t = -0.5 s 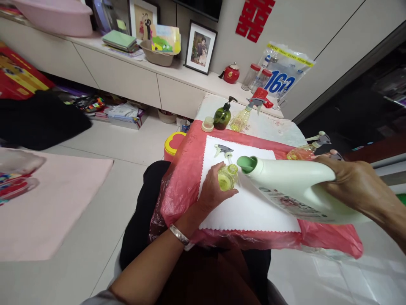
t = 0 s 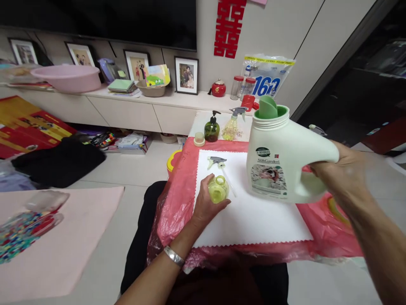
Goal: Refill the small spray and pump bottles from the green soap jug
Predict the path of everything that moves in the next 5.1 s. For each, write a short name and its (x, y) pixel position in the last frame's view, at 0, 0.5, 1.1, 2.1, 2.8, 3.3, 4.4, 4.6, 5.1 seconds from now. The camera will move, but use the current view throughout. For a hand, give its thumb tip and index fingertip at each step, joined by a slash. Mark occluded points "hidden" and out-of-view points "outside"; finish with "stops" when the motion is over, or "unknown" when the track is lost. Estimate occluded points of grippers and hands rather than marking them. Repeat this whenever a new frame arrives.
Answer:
pale green soap jug: (285, 158) (264, 155) (272, 157) stops
grey spray head with pale green trigger: (217, 162) (217, 162) (217, 162) (247, 133) (244, 160) (231, 174) (225, 178) stops
left hand: (228, 200)/(212, 176) (225, 199)/(212, 177) (225, 199)/(212, 177) (227, 199)/(213, 177) (229, 200)/(213, 176) (228, 199)/(214, 176) (215, 200)/(211, 176) (217, 187)/(218, 176) (223, 183)/(218, 177)
right hand: (310, 160)/(308, 155) (278, 159)/(279, 156) (246, 176)/(240, 172) (238, 140)/(241, 128) (232, 169)/(229, 157) (225, 182)/(220, 171) stops

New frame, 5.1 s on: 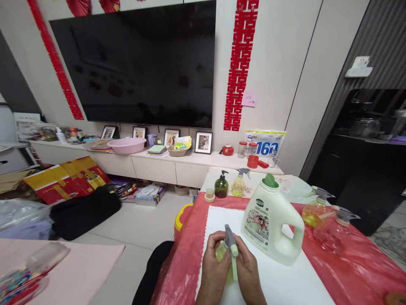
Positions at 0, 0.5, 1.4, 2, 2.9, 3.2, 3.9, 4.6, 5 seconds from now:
round yellow bottle: (224, 259) (227, 263) (229, 270) (229, 269) (228, 269) (227, 268) (227, 263) (229, 264) (230, 265)
left hand: (231, 247)/(226, 239) (228, 244)/(226, 239) (227, 247)/(225, 239) (225, 244)/(224, 237) (226, 245)/(223, 241) (221, 246)/(224, 242) (229, 248)/(223, 242) (224, 246)/(223, 242) (224, 245)/(225, 241)

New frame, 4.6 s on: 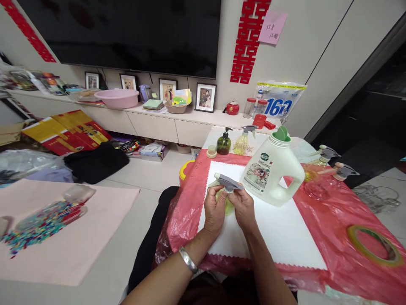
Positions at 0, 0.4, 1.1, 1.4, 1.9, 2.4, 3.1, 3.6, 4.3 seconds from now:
round yellow bottle: (227, 203) (228, 204) (227, 205) (227, 205) (227, 205) (224, 204) (233, 204) (241, 216) (331, 214)
grey spray head with pale green trigger: (228, 183) (228, 184) (227, 184) (227, 184) (227, 184) (226, 184) (249, 179) (264, 195) (370, 211)
left hand: (224, 191)/(223, 188) (223, 190)/(224, 187) (222, 190)/(223, 189) (221, 190)/(223, 189) (221, 190)/(224, 189) (220, 189)/(224, 187) (217, 206)/(218, 195) (227, 206)/(236, 201) (246, 222)/(243, 211)
right hand: (229, 194)/(228, 183) (228, 195)/(229, 183) (227, 193)/(228, 183) (224, 193)/(228, 184) (228, 194)/(227, 184) (226, 194)/(228, 183) (249, 189)/(250, 185) (256, 204)/(251, 190) (321, 216)/(337, 208)

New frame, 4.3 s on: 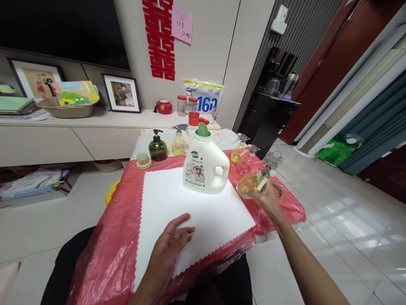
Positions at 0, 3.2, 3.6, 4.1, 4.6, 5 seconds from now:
grey spray head with pale green trigger: (265, 175) (258, 166) stops
ribbed yellow spray bottle with grey head: (180, 142) (164, 210) (169, 220) (168, 220) (166, 225) (165, 223)
left hand: (187, 229)/(187, 216) (161, 199)/(165, 191) (179, 220)/(172, 204) (182, 225)/(167, 209) (178, 235)/(169, 212) (179, 231)/(168, 213)
right hand: (245, 190)/(253, 178) (211, 214)/(211, 216) (167, 216)/(166, 206) (152, 222)/(161, 204) (156, 221)/(155, 213) (147, 225)/(150, 206)

